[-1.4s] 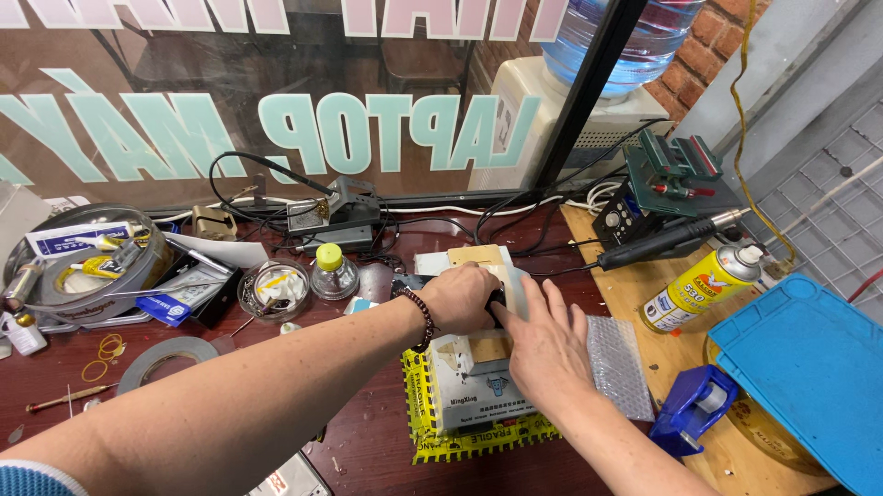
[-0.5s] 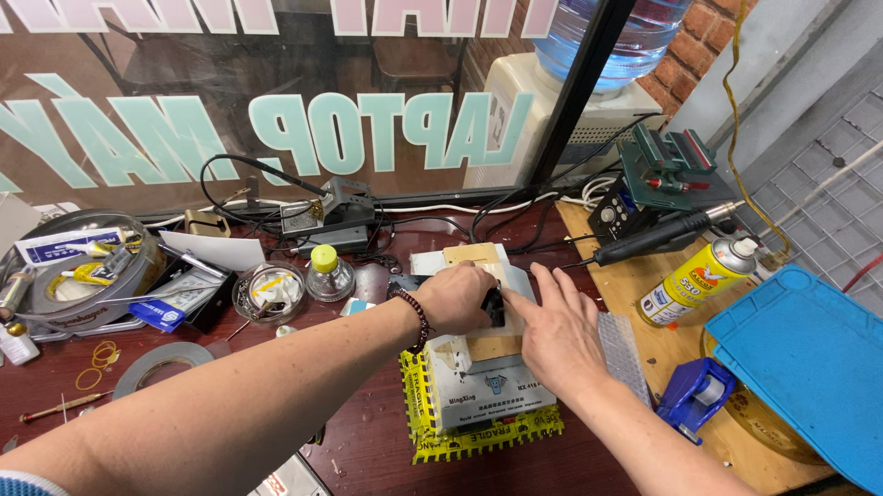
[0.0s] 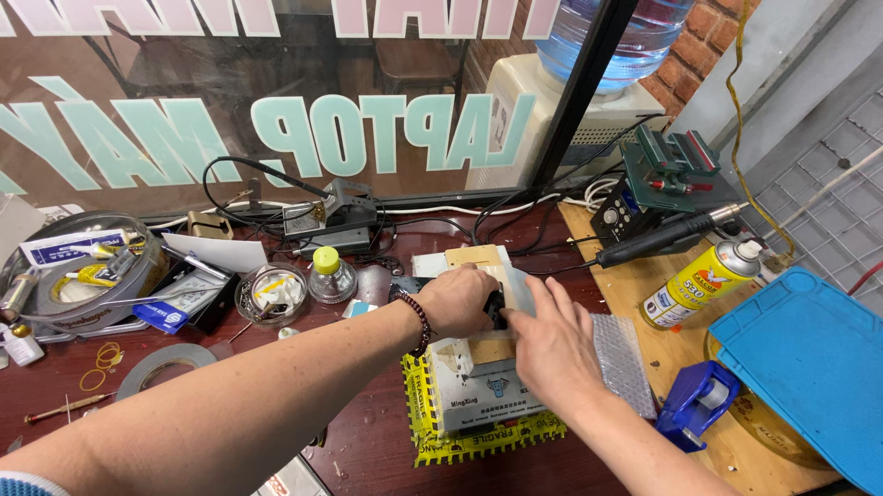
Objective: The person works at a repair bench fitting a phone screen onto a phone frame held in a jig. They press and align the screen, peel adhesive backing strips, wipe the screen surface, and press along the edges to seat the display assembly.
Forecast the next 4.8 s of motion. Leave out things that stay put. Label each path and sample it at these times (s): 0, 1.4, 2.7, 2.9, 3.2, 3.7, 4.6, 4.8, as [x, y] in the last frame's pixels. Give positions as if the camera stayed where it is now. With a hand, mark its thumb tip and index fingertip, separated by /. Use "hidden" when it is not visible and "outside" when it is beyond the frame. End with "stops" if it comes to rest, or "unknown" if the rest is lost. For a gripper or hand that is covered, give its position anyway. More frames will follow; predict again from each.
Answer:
right hand: [525, 332]/[506, 311] [524, 337]/[501, 310] [525, 338]/[504, 315] [523, 327]/[501, 293] [520, 334]/[503, 303] [523, 315]/[517, 299] [534, 320]/[513, 297] [536, 335]/[506, 295]

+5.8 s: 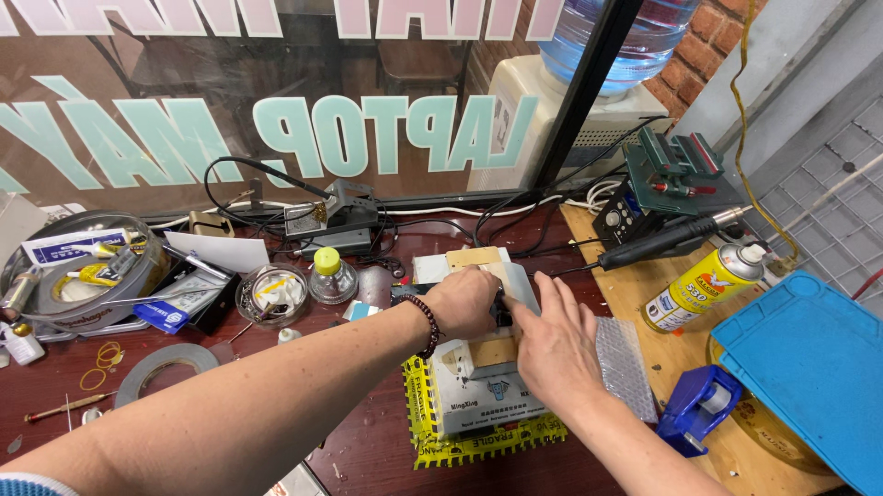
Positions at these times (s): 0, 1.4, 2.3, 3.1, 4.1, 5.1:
black phone screen assembly: [499, 307] [498, 305] [499, 306] [499, 305] [480, 286] [480, 279]
translucent plastic sheet: [516, 284] [513, 287] [517, 286] [516, 286] [498, 267] [499, 260]
left hand: [490, 324]/[485, 300] [488, 315]/[485, 301] [490, 327]/[483, 303] [489, 326]/[486, 298] [475, 310]/[468, 280] [471, 300]/[483, 278]
right hand: [532, 330]/[510, 298] [538, 356]/[502, 299] [530, 328]/[510, 309] [532, 329]/[529, 289] [512, 274]/[514, 276] [521, 310]/[491, 277]

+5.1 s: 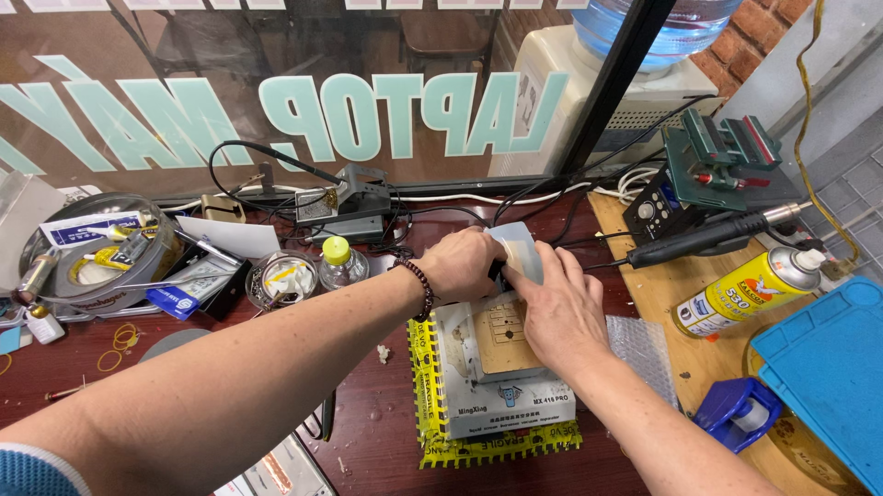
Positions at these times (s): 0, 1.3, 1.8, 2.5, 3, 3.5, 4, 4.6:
right hand: [539, 305]/[508, 268] [521, 282]/[513, 278] [531, 279]/[520, 273] [526, 284]/[522, 277] [527, 285]/[527, 284] [514, 275]/[508, 267] [527, 280]/[516, 277] [522, 287]/[519, 279]

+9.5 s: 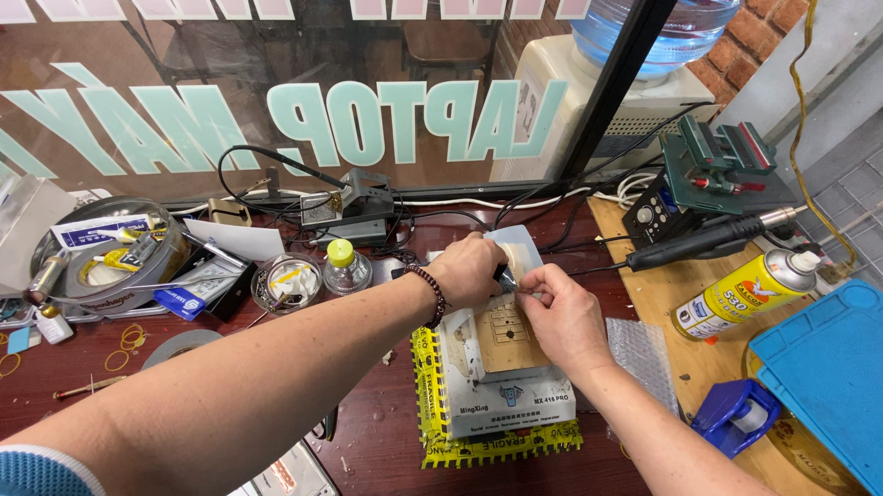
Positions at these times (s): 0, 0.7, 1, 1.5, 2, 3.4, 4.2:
right hand: [520, 297]/[525, 287] [521, 303]/[527, 296] [523, 306]/[529, 297] [524, 306]/[529, 300] [526, 308]/[532, 301] [529, 311]/[535, 305] [530, 317]/[538, 309]

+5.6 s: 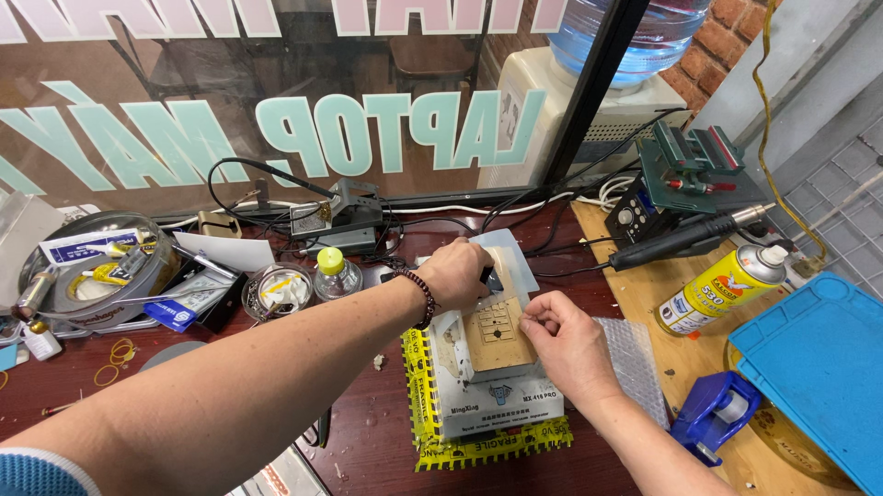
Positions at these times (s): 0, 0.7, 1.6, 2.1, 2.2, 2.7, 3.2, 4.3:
right hand: [523, 322]/[528, 316] [526, 325]/[532, 319] [528, 328]/[535, 322] [528, 328]/[534, 325] [528, 330]/[535, 325] [522, 331]/[528, 328] [504, 324]/[508, 322] [526, 337]/[530, 333]

